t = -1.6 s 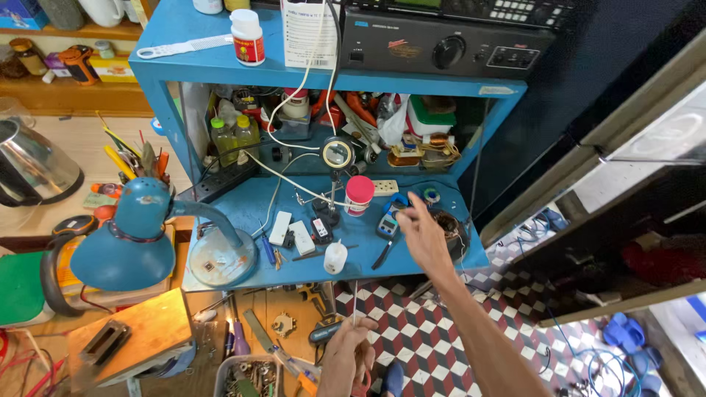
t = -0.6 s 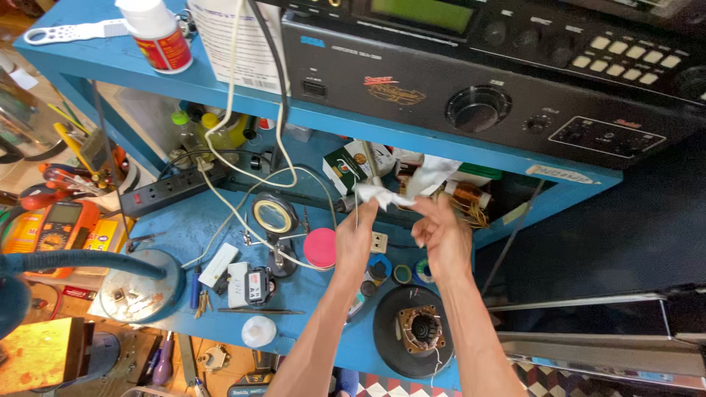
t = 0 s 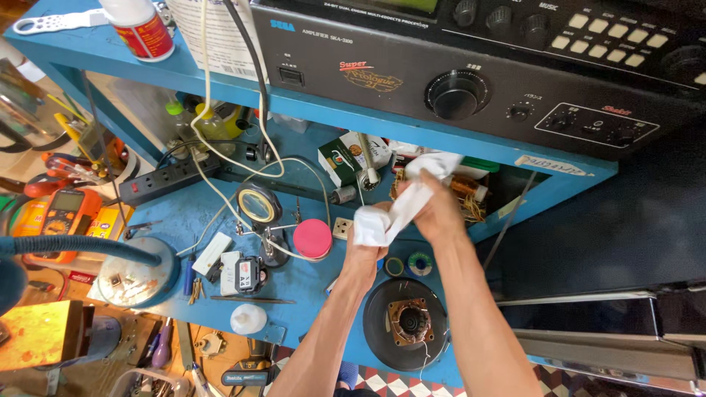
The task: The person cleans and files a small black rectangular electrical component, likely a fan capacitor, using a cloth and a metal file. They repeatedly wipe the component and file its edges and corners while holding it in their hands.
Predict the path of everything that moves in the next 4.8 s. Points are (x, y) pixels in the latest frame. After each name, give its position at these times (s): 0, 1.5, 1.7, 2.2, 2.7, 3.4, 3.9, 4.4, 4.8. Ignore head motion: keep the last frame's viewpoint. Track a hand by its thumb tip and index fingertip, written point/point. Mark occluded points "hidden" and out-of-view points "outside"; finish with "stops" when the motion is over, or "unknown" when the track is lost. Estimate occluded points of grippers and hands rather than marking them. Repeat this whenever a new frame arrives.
thin metal wire tool with looped handle: hidden (272, 300) (262, 315) outside outside outside outside outside outside
white tissue piece: (375, 225) (292, 316) (281, 331) outside outside outside outside outside outside
torn white tissue half: hidden hidden hidden hidden hidden outside outside (117, 370) (65, 378)
large crumpled white tissue: (428, 176) (376, 189) (389, 177) (329, 274) hidden hidden hidden hidden hidden
left hand: (388, 217)/(390, 210) (302, 303)/(317, 304) (292, 321)/(308, 317) outside outside outside outside outside outside
right hand: (423, 168)/(411, 169) (388, 231)/(392, 239) (403, 210)/(411, 203) (267, 367)/(270, 346) outside outside outside (140, 364)/(148, 360) (129, 348)/(146, 356)

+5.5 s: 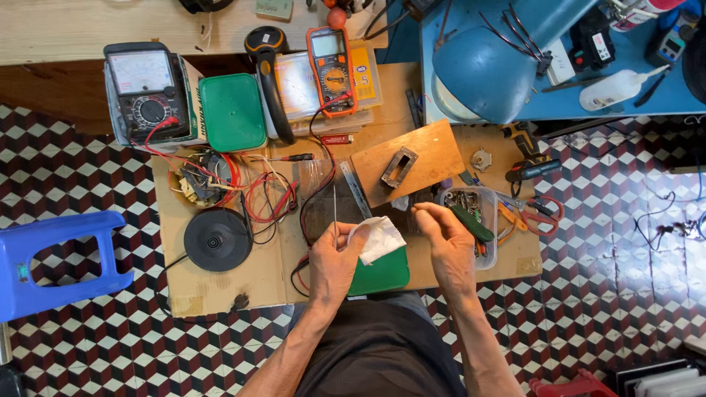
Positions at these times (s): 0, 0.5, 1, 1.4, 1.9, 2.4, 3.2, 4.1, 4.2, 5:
thin metal wire tool with looped handle: (335, 215) (364, 215) (371, 225) (335, 215) (308, 207) (364, 228) (386, 230) (487, 188) (483, 185) (441, 177)
white tissue piece: (377, 238) (391, 247) (397, 253) (388, 255) (331, 222) (302, 203) stops
tiny white tissue wad: hidden hidden hidden (425, 214) (427, 231) (407, 233) hidden (404, 195) stops
left hand: (365, 231)/(362, 236) (387, 242)/(378, 228) (395, 234)/(393, 230) (373, 234)/(372, 233) (327, 213)/(325, 210) (376, 235)/(377, 224) (409, 228)/(400, 225) (399, 197)/(397, 195) stops
right hand: (421, 219)/(416, 208) (407, 231)/(408, 225) (409, 231)/(403, 230) (428, 214)/(420, 211) (437, 233)/(426, 230) (418, 237)/(407, 235) (441, 234)/(425, 212) (473, 192)/(468, 186) (468, 190)/(465, 185) (416, 193)/(409, 196)

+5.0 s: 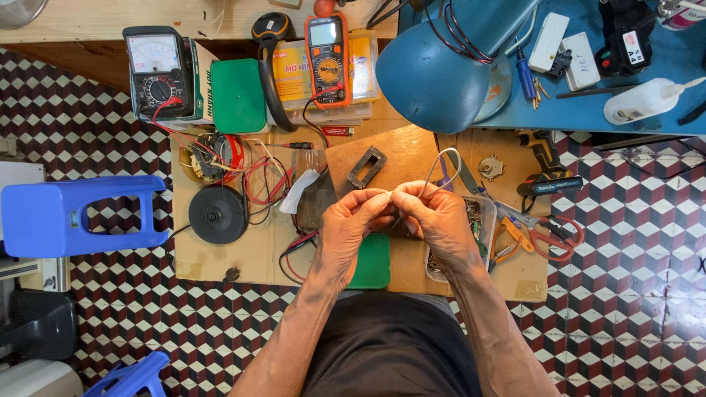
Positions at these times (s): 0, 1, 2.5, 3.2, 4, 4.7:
thin metal wire tool with looped handle: (432, 180) (460, 177) (429, 163) (417, 163) (453, 161) (446, 168)
small black rectangular component: (366, 168) (364, 173) (380, 174) stops
tiny white tissue wad: (392, 195) (419, 184) (389, 163) stops
left hand: (379, 199)/(387, 195) (370, 180)/(358, 157) (389, 183)/(375, 164) stops
right hand: (400, 195)/(395, 196) (426, 185)/(423, 187) (395, 161)/(394, 167) (391, 161)/(390, 167) (435, 164)/(421, 170) (422, 166)/(417, 160)

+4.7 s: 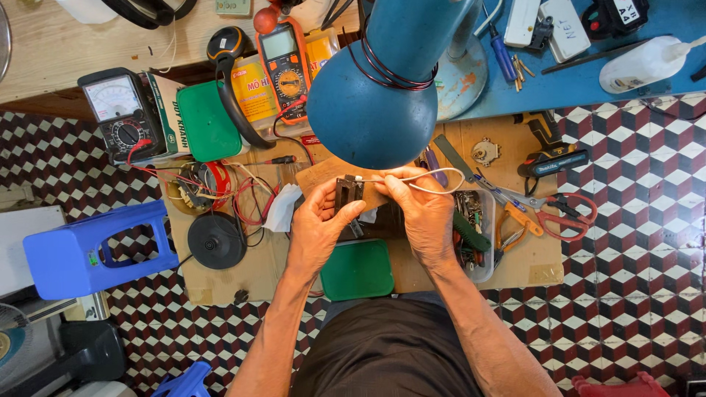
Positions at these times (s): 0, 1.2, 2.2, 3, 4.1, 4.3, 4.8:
thin metal wire tool with looped handle: (419, 179) (415, 183) (422, 189) (458, 184) (445, 209) (416, 247) (398, 262)
small black rectangular component: (349, 194) (349, 194) (350, 193) (351, 193) (332, 198) stops
white tissue piece: (284, 208) (284, 208) (284, 208) (284, 208) (284, 208) (275, 198) (262, 214)
left hand: (359, 205)/(347, 178) (359, 204)/(348, 179) (360, 203)/(348, 179) (364, 203)/(345, 178) (251, 228)/(242, 222) (276, 205)/(256, 191) (293, 249)/(303, 248)
right hand: (392, 181)/(386, 174) (389, 184)/(384, 177) (395, 190)/(390, 182) (439, 181)/(417, 186) (422, 208)/(415, 227) (401, 245)/(397, 262) (378, 264)/(368, 257)

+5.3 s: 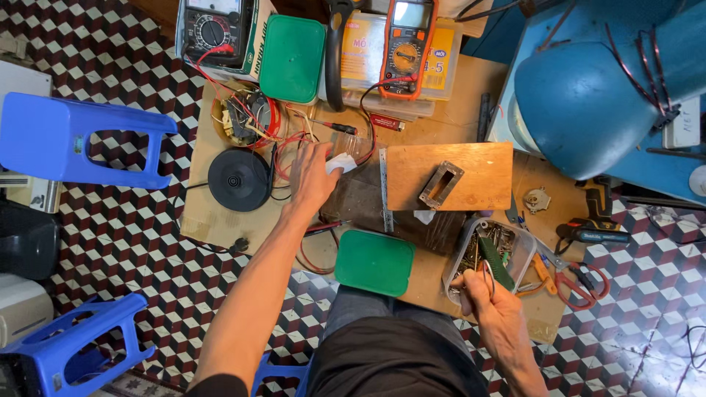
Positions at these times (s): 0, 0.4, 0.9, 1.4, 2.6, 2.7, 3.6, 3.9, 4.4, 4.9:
thin metal wire tool with looped handle: (487, 280) (452, 253) (469, 238) (505, 207) (473, 178) (474, 178) (480, 184) (481, 184) (492, 184) (485, 182)
white tissue piece: (340, 163) (357, 198) (444, 288) (460, 240) (438, 206) (439, 205) (443, 213) (451, 217) stops
left hand: (339, 168)/(328, 149) (347, 197)/(345, 196) (436, 264)/(435, 266) (440, 215)/(427, 199) (450, 195)/(439, 164) (450, 195)/(439, 163) (446, 177)/(444, 163) (453, 182)/(452, 167) (444, 176)/(445, 167) (445, 177)/(445, 163)
right hand: (473, 277)/(455, 285) (439, 261)/(430, 253) (477, 277)/(440, 231) (475, 219)/(464, 213) (458, 179)/(451, 176) (459, 178)/(451, 176) (472, 177)/(462, 185) (474, 184)/(463, 191) (479, 184)/(461, 196) (468, 192)/(454, 195)

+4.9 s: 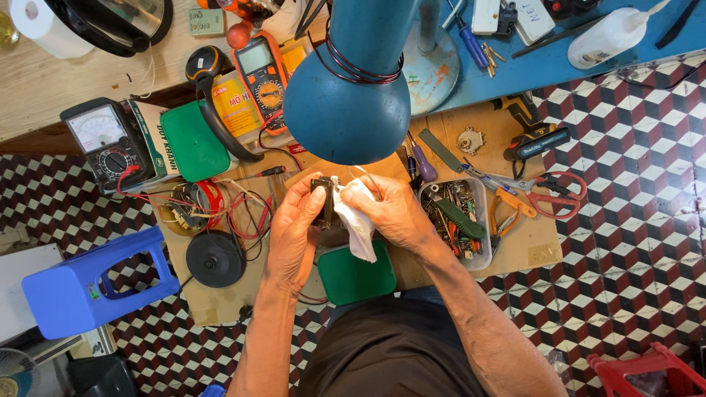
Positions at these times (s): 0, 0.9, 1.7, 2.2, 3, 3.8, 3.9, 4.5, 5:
thin metal wire tool with looped handle: (364, 176) (369, 191) (450, 188) (443, 174) (375, 238) (376, 243) (387, 248) (381, 258) (366, 241)
small black rectangular component: (322, 202) (327, 207) (322, 217) (334, 224) (277, 260) (338, 237) (343, 236) (333, 257) (332, 249)
white tissue piece: (356, 219) (376, 238) (421, 216) (420, 164) (359, 260) (347, 240) (348, 241) (266, 261) (266, 261)
left hand: (318, 193)/(322, 178) (318, 198)/(329, 177) (311, 218)/(323, 196) (325, 231)/(334, 195) (265, 261)/(273, 237) (332, 227)/(339, 229) (338, 228)/(344, 230) (333, 280)/(329, 242) (322, 258)/(333, 225)
right hand: (349, 195)/(345, 201) (363, 208)/(361, 218) (434, 199)/(437, 201) (432, 182)/(429, 187) (382, 246)/(381, 237) (373, 252)/(368, 253) (381, 258)/(376, 259) (364, 267)/(363, 258) (347, 255)/(346, 236)

